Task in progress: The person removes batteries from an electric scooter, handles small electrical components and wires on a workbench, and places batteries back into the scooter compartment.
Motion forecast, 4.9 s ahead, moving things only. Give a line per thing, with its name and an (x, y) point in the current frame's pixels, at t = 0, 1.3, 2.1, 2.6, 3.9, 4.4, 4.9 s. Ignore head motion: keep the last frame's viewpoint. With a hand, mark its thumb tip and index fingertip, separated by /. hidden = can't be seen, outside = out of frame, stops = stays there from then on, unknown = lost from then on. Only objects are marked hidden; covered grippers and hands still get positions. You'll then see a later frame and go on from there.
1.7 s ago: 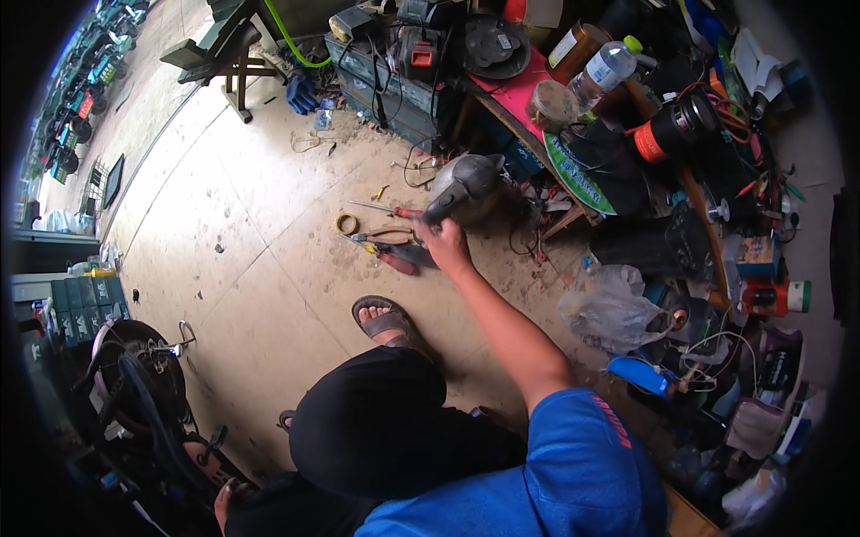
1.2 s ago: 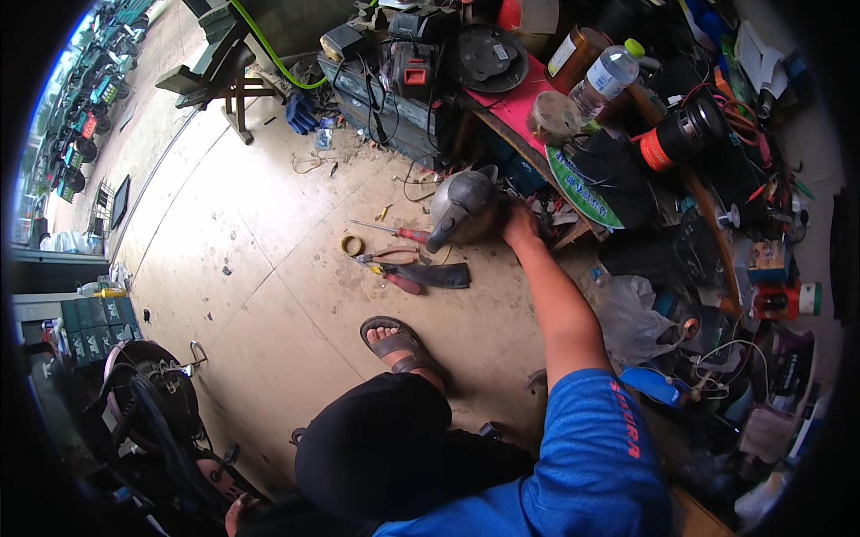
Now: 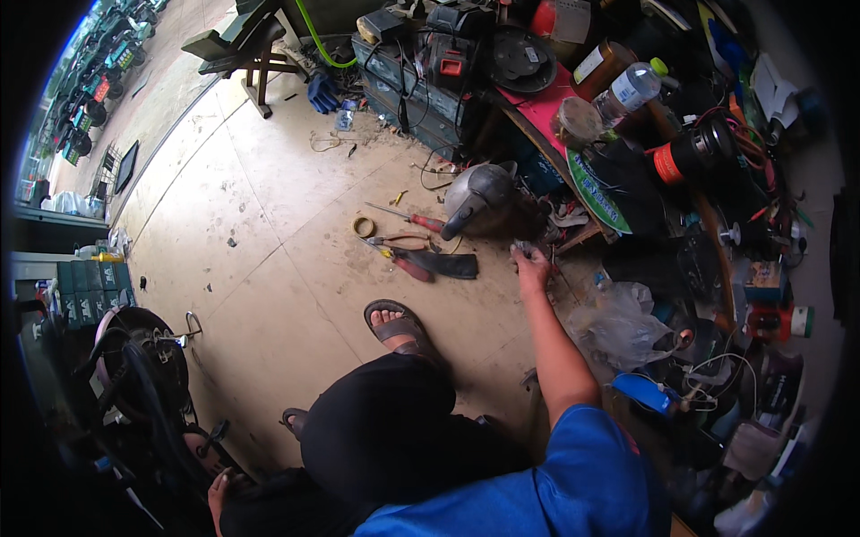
small clear plastic bag: (521, 250) (167, 469) (178, 468) (178, 460) (158, 455) (149, 442) (159, 445)
small silver metal parts: hidden (170, 471) (181, 469) (181, 461) hidden (148, 441) (162, 446)
left hand: (223, 475)/(230, 468) (162, 477)/(164, 466) (172, 476)/(174, 460) (170, 468)/(172, 457) (161, 464)/(156, 463) (162, 467)/(161, 470) (177, 457)/(161, 420)
right hand: (514, 246)/(515, 246) (149, 465)/(163, 458) (175, 472)/(177, 456) (165, 455)/(173, 438) (150, 449)/(159, 445) (134, 421)/(144, 415) (141, 444)/(148, 430)

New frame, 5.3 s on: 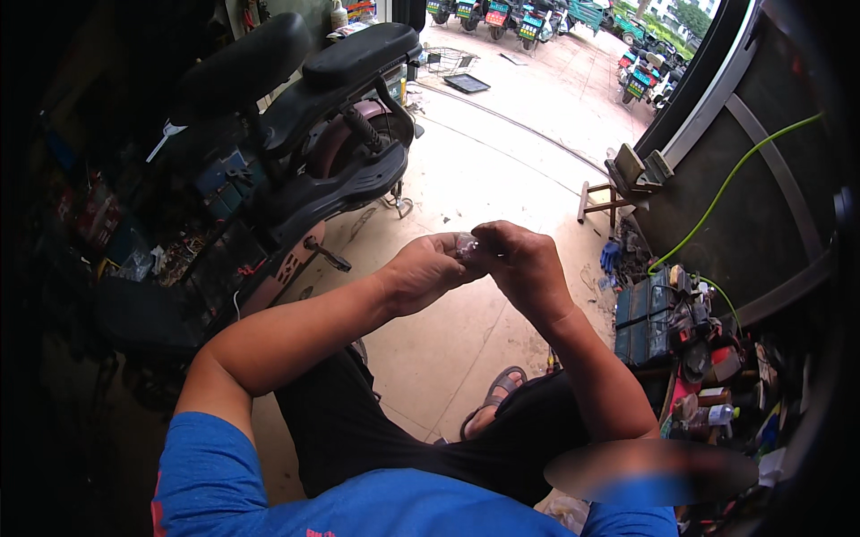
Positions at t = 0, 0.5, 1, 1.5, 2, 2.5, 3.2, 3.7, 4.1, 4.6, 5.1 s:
steel kettle with black handle: hidden hidden hidden hidden (618, 395) (618, 395) (618, 395) (608, 388) (604, 377) stops
small clear plastic bag: (468, 246) (463, 243) (476, 229) (588, 225) (567, 387) (545, 459) hidden hidden hidden hidden hidden
small silver metal parts: (469, 248) (464, 249) (462, 254) (451, 253) (435, 254) (365, 259) (377, 261) hidden hidden hidden (512, 367)
left hand: (470, 273)/(485, 251) (479, 260)/(487, 245) (467, 272)/(487, 245) (455, 251)/(466, 245) (431, 244)/(441, 239) (379, 230)/(387, 236) (394, 241)/(393, 245) (396, 245)/(393, 248) (387, 245)/(386, 250) (433, 301)/(434, 310) (523, 356)/(519, 364)
right hand: (481, 251)/(477, 236) (483, 240)/(480, 233) (499, 229)/(497, 222) (602, 226)/(595, 224) (541, 408)/(540, 410) (551, 453)/(546, 455) (585, 413)/(592, 419) (583, 410)/(592, 414) (607, 430)/(614, 434) (607, 443)/(611, 447) (564, 391)/(561, 387)

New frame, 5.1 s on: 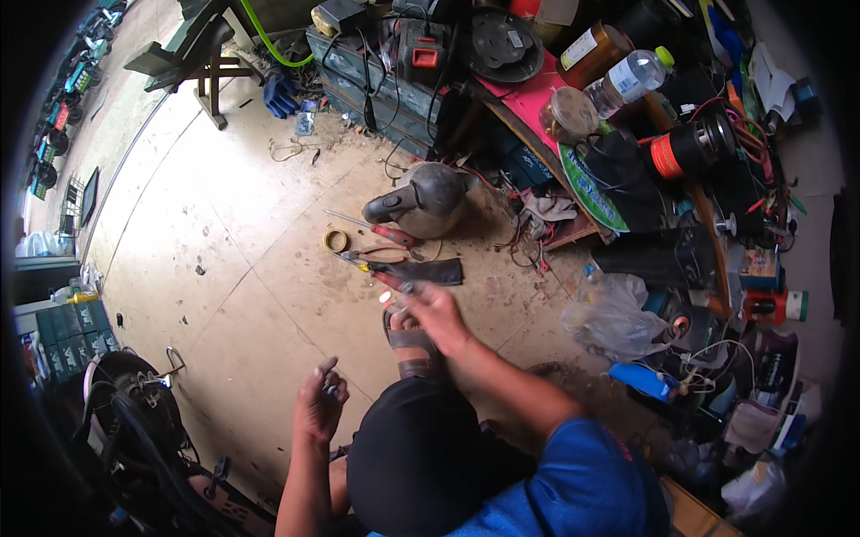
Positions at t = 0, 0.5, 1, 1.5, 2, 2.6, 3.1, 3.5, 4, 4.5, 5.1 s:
small silver metal parts: (331, 388) (337, 366) (343, 387) (354, 373) hidden hidden hidden hidden hidden hidden hidden
short black wire with orange terminal: (391, 298) (333, 338) (337, 357) (346, 348) (324, 344) (326, 373) stops
white wire with red terminal: hidden hidden hidden (508, 232) (353, 331) (344, 368) (346, 368) (342, 373) stops
tangled red and black wires: (521, 246) (521, 246) (521, 246) (521, 246) (521, 246) (511, 244) (492, 247) stops
left hand: (320, 370)/(334, 363) (334, 343)/(338, 352) (337, 362)/(342, 369) (352, 349)/(358, 352) (324, 324)/(346, 323) (327, 358)/(347, 359) (329, 358)/(346, 360) (324, 364)/(340, 365) stops
right hand: (404, 299)/(399, 294) (509, 196)/(516, 184) (518, 191)/(521, 188) (586, 243)/(579, 225) (449, 295)/(437, 294) (522, 244)/(521, 230) (530, 232)/(553, 220) (534, 219)/(532, 220) (525, 234)/(525, 232) (534, 222)/(545, 206) (530, 231)/(531, 231)

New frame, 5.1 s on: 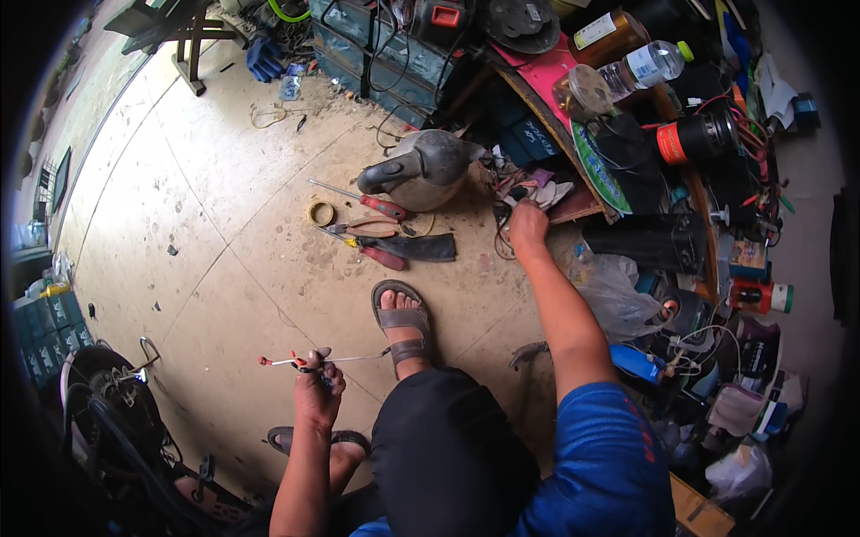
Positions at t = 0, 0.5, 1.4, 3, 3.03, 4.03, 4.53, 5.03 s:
white wire with red terminal: (327, 360) (318, 362) (316, 361) (311, 370) (311, 369) (306, 370) stops
dirty grey work gloves: (540, 193) (543, 170) (529, 173) (544, 166) stops
tangled red and black wires: (504, 231) (504, 231) (504, 231) (549, 168) (548, 168) hidden hidden hidden
left hand: (310, 351)/(325, 353) (302, 355)/(318, 356) (303, 354)/(319, 354) (302, 361)/(313, 362) stops
right hand: (521, 208)/(522, 208) (564, 174)/(577, 169) (547, 180)/(553, 174) (530, 179)/(530, 177) (529, 182)/(529, 180) (455, 140)/(457, 137) (460, 145)/(468, 146) (486, 125)/(484, 131)

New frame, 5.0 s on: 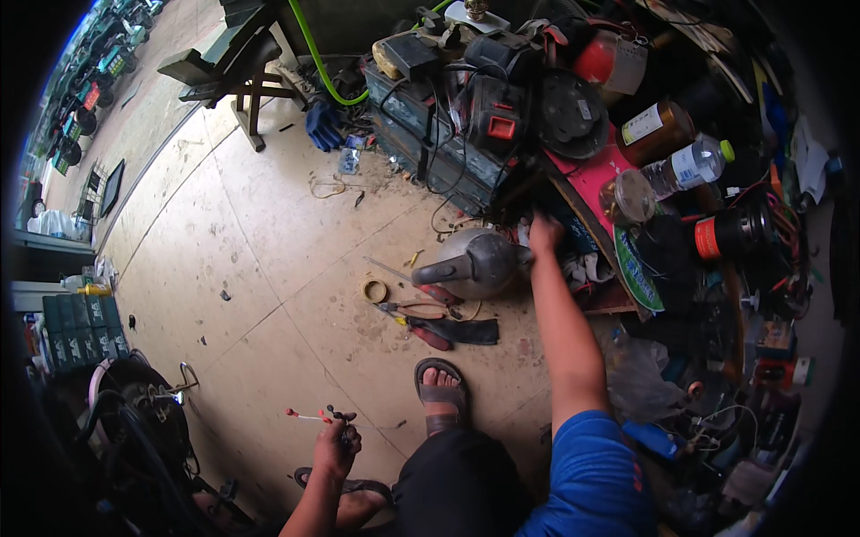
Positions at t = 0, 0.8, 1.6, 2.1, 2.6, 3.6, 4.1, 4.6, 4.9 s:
right hand: (534, 209)/(532, 214) (524, 219)/(530, 220) (563, 284)/(574, 268) (567, 274)/(578, 258) (550, 303)/(579, 296) (521, 322)/(546, 303) (557, 309)/(566, 297) (557, 322)/(560, 315) (555, 330)/(561, 325)

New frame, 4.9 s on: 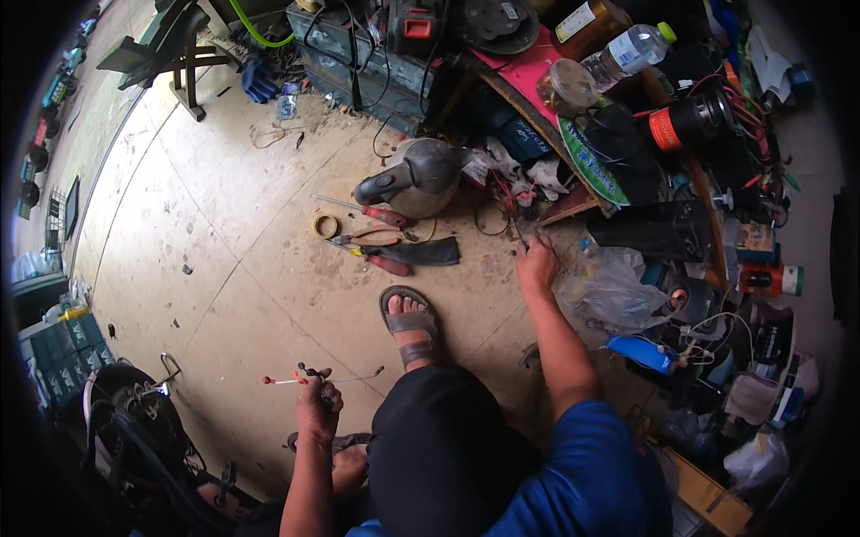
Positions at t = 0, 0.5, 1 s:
right hand: (521, 244)/(527, 239) (542, 242)/(545, 235) (530, 259)/(530, 255)

